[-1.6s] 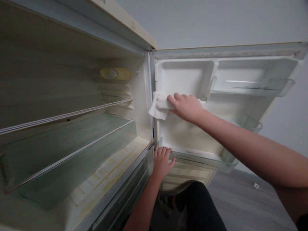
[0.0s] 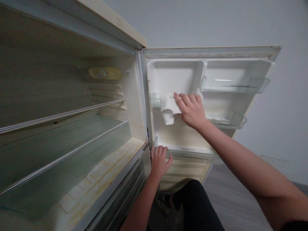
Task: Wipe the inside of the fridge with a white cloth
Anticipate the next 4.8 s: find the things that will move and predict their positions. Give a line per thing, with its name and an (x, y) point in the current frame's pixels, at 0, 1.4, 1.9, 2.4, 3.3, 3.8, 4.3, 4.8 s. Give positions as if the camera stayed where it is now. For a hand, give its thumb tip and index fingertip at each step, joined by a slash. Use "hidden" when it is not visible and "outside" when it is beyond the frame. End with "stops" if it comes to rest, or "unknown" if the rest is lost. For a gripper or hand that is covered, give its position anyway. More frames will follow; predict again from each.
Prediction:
white cloth: (172, 107) hidden hidden (155, 92) (164, 111) (153, 95) (142, 79) (145, 75)
fridge door with clear shelves: (201, 106) (199, 106) (198, 105) (198, 105) (199, 105) (195, 103) stops

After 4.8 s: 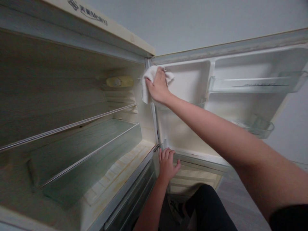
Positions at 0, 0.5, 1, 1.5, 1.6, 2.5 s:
white cloth: (153, 80) (178, 88) (179, 98) (167, 84) (170, 89) (175, 86)
fridge door with clear shelves: (209, 104) (209, 106) (210, 106) (209, 105) (209, 105) (210, 112)
right hand: (146, 81)/(156, 69) (183, 89)/(175, 78) (178, 97)/(179, 92) (171, 96)/(165, 92) (175, 96)/(166, 91) (184, 85)/(178, 80)

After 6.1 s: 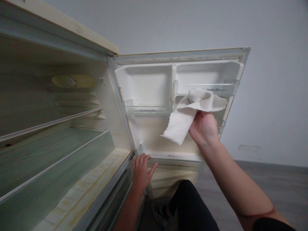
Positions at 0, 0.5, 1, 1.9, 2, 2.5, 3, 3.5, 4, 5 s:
white cloth: (190, 110) (203, 106) (215, 102) (226, 130) (197, 116) (184, 120) (183, 118) (183, 119) (202, 125) (182, 127)
fridge door with clear shelves: (173, 109) (172, 110) (172, 111) (171, 111) (170, 108) (169, 108) (167, 106) (167, 107) (168, 107) (170, 107)

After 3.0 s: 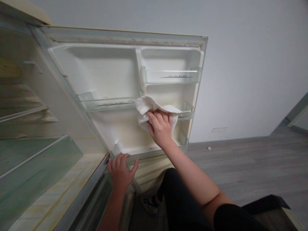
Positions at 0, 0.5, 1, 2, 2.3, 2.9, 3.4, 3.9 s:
white cloth: (156, 110) (156, 111) (177, 115) (157, 119) (171, 118) (169, 125) (167, 132) (154, 126)
right hand: (148, 121)/(147, 113) (149, 122)/(147, 113) (169, 125)/(171, 120) (145, 119)/(153, 113) (160, 118)/(169, 115) unknown

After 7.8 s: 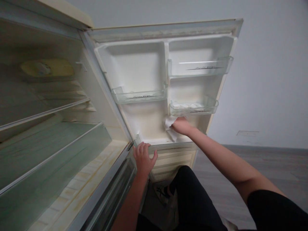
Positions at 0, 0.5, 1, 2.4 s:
white cloth: (171, 127) (136, 143) (142, 146) (205, 136)
fridge door with clear shelves: (166, 93) (169, 93) (173, 93) (170, 89)
left hand: (154, 150)/(151, 146) (156, 159)/(154, 151) (159, 181)/(161, 175) (159, 145)/(155, 143)
right hand: (170, 124)/(169, 124) (125, 163)/(126, 162) (135, 154)/(132, 149) (200, 138)/(196, 135)

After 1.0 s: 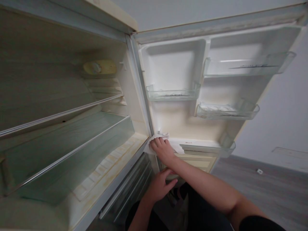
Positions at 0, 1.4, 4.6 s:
white cloth: (161, 142) (230, 144) (169, 136)
left hand: (176, 180)/(178, 174) (178, 145)/(174, 142) (158, 140)/(148, 134)
right hand: (155, 148)/(152, 143) (223, 145)/(219, 141) (171, 136)/(168, 136)

